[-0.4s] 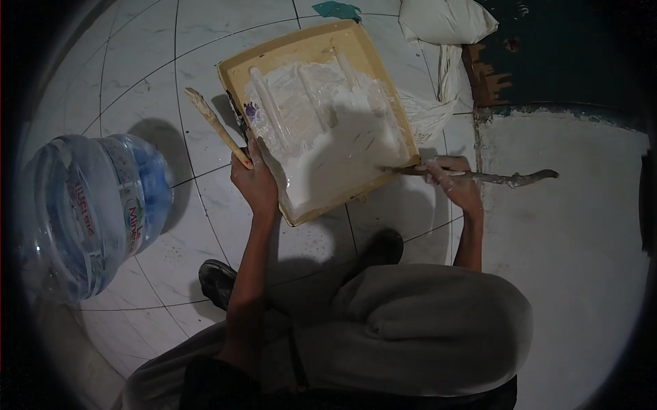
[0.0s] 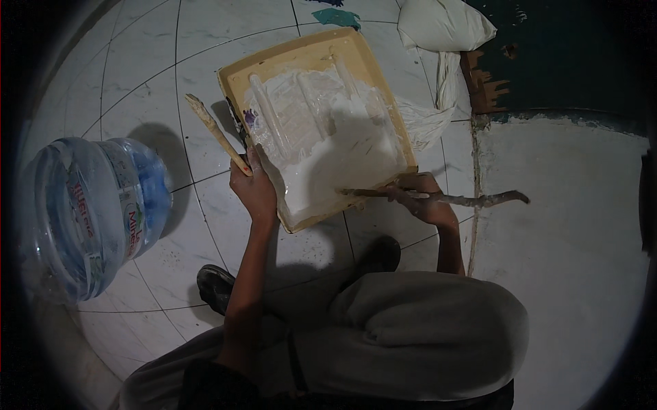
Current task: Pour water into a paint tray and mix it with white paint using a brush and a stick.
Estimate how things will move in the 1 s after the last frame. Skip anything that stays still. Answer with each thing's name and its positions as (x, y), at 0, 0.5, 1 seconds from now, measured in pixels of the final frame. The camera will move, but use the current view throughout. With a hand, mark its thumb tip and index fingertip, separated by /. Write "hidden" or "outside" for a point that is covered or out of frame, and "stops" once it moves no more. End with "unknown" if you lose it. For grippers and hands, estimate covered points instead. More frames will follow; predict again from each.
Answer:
paint-stained wooden stick: (436, 197) (448, 192) (457, 189)
right hand: (401, 183)/(399, 184) (406, 180)/(403, 177) (420, 171)/(416, 166)

